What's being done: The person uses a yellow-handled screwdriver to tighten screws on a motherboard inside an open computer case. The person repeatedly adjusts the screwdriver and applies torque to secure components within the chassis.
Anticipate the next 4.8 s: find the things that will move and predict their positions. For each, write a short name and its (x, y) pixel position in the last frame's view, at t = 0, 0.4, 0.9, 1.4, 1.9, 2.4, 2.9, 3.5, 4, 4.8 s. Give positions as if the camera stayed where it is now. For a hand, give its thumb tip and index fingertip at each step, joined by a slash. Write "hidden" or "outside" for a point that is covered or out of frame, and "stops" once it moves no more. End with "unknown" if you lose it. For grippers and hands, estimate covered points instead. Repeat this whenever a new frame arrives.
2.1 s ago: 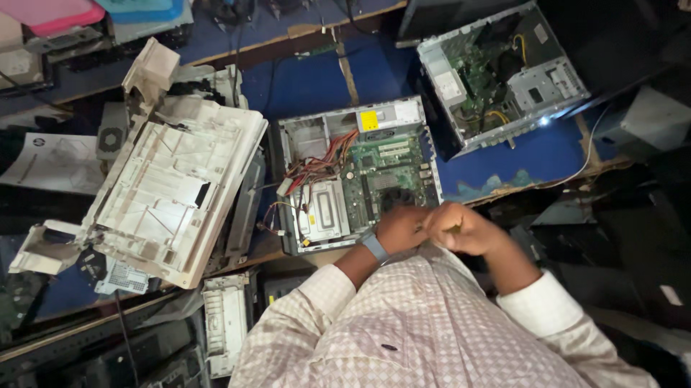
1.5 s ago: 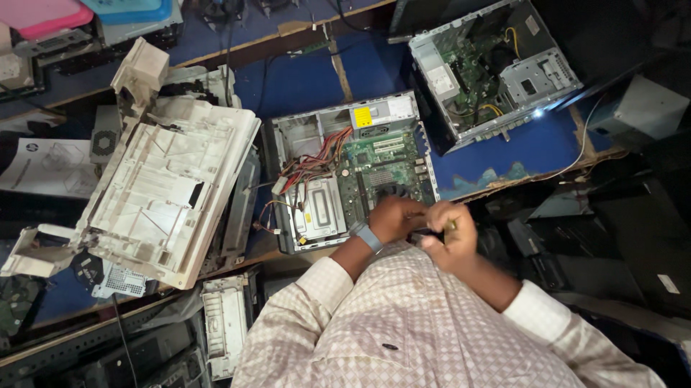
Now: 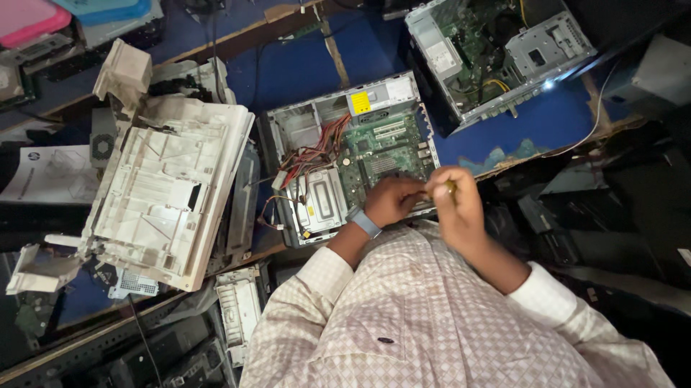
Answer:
yellow-handled screwdriver: (447, 188) (443, 204) (447, 194) (439, 194) (432, 194) (424, 194) (434, 199) (447, 205) (436, 198) (430, 176)
left hand: (423, 197)/(429, 190) (430, 207)/(429, 195) (432, 204)/(435, 192) (425, 202)/(430, 199) (431, 209)/(427, 197) (419, 203)/(418, 196) (429, 226)/(431, 209) (426, 207)/(425, 196) (421, 205)/(421, 197) (416, 185)/(413, 174)
right hand: (437, 188)/(438, 180) (452, 195)/(461, 218) (432, 217)/(447, 187) (441, 172)/(440, 200) (439, 213)/(457, 221) (429, 215)/(426, 189) (444, 230)/(454, 231) (431, 229)/(448, 196) (418, 203)/(439, 182) (436, 177)/(435, 151)

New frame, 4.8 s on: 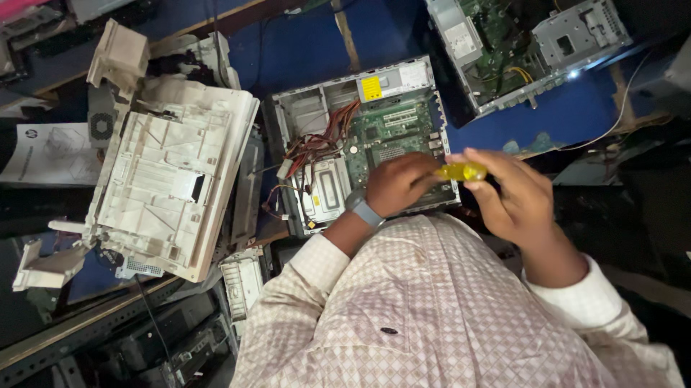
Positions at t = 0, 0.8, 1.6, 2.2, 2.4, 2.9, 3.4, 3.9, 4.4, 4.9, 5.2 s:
yellow-handled screwdriver: (459, 172) (409, 153) hidden hidden hidden hidden (412, 163) (397, 157) (402, 157) (407, 156) (420, 146)
left hand: (440, 180)/(438, 168) (403, 169)/(402, 161) (400, 172)/(400, 159) (401, 176)/(400, 167) (397, 179)/(404, 170) (400, 176)/(399, 164) (393, 168)/(390, 162) (386, 165)/(382, 154) (396, 171)/(391, 149) (404, 167)/(404, 157) (404, 165)/(406, 155)
right hand: (470, 175)/(471, 148) (413, 159)/(401, 134) (390, 171)/(417, 172) (397, 168)/(405, 178) (391, 145)/(410, 171) (395, 171)/(413, 185) (393, 186)/(400, 160) (411, 132)/(404, 141) (404, 166)/(425, 176) (382, 181)/(397, 151) (409, 118)/(424, 153)

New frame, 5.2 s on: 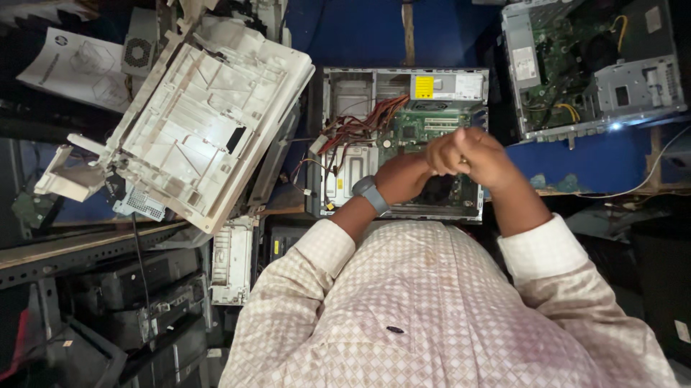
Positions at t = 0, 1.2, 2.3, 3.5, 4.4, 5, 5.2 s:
yellow-handled screwdriver: (462, 161) (449, 171) (447, 161) (429, 167) (426, 207) stops
left hand: (436, 175)/(441, 166) (441, 175)/(446, 161) (436, 173)/(436, 163) (422, 177)/(426, 166) (414, 213)/(420, 199) (423, 212)/(427, 197) (422, 209)/(422, 195)
right hand: (468, 130)/(467, 169) (430, 173)/(440, 169) (434, 162)/(434, 159) (438, 176)/(435, 151) (422, 225)/(417, 188) (430, 219)/(424, 182) (429, 219)/(426, 186)

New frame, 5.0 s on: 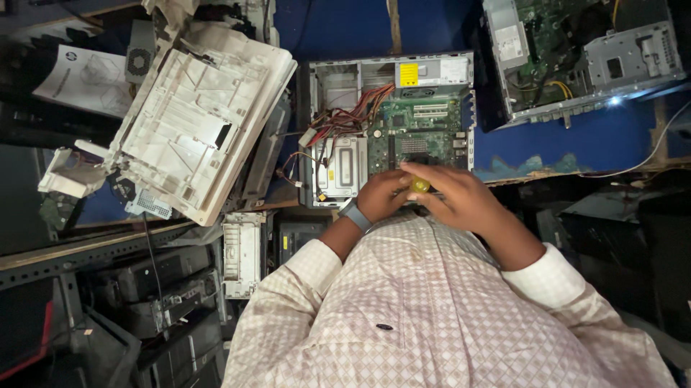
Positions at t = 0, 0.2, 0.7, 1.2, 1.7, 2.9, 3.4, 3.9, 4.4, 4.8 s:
yellow-handled screwdriver: (419, 184) (415, 184) (422, 185) (429, 187) (435, 188) hidden hidden (443, 195) (435, 203) (429, 210)
left hand: (414, 195)/(417, 179) (414, 192)/(413, 178) (415, 196)/(409, 186) (405, 191)/(413, 185) (420, 197)/(437, 177) (454, 188)/(458, 177) (447, 198)/(446, 185) (437, 203)/(446, 187) (417, 203)/(419, 191) (423, 204)/(426, 190)
right hand: (414, 198)/(403, 162) (413, 198)/(406, 166) (413, 200)/(413, 208) (405, 187)/(429, 205) (430, 189)/(435, 172) (480, 167)/(478, 165) (463, 173)/(475, 199) (449, 206)/(456, 187) (436, 182)/(441, 197) (432, 222)/(428, 224)

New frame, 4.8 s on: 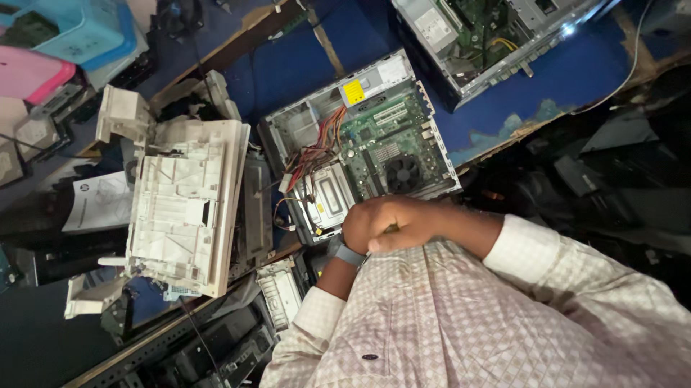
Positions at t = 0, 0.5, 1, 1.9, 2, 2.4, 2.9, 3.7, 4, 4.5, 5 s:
yellow-handled screwdriver: (391, 228) hidden hidden (379, 211) (387, 214) (392, 216) (400, 219) (387, 212) (385, 194) (383, 189) (367, 190)
left hand: (395, 219)/(394, 205) (385, 217)/(386, 204) (390, 205)/(388, 200) (390, 208)/(390, 200) (390, 210)/(390, 201) (404, 217)/(398, 189) (399, 219)/(398, 198) (388, 212)/(388, 200) (388, 203)/(387, 189) (383, 199)/(380, 183) (383, 196)/(379, 191)
right hand: (374, 249)/(381, 248) (368, 255)/(367, 218) (373, 190)/(384, 212) (371, 238)/(365, 215) (383, 252)/(372, 214) (383, 215)/(397, 222) (373, 240)/(392, 228) (365, 229)/(376, 223) (363, 208)/(373, 215) (363, 200)/(370, 200) (343, 212)/(355, 202)

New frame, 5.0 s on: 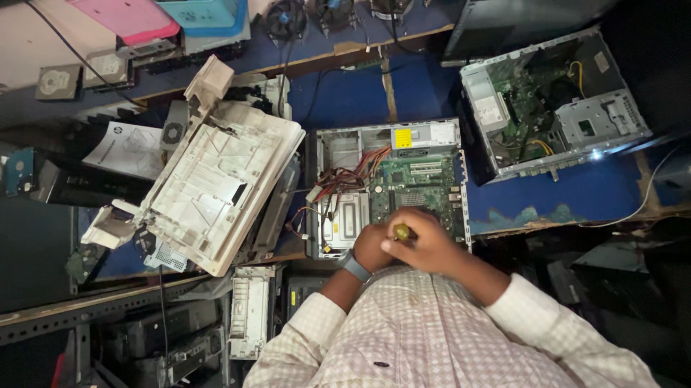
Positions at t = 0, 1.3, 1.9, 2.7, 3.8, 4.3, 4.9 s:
yellow-handled screwdriver: (402, 232) (412, 248) (416, 248) (410, 248) (423, 258) stops
left hand: (406, 243)/(404, 237) (408, 253)/(412, 238) (411, 254)/(414, 239) (410, 254)/(413, 249) (414, 266)/(418, 250) (416, 268)/(418, 258) (419, 272)/(418, 255)
right hand: (385, 244)/(397, 239) (414, 261)/(396, 250) (415, 265)/(401, 250) (395, 262)/(414, 245) (414, 271)/(404, 244) (405, 273)/(408, 251) (396, 269)/(422, 253)

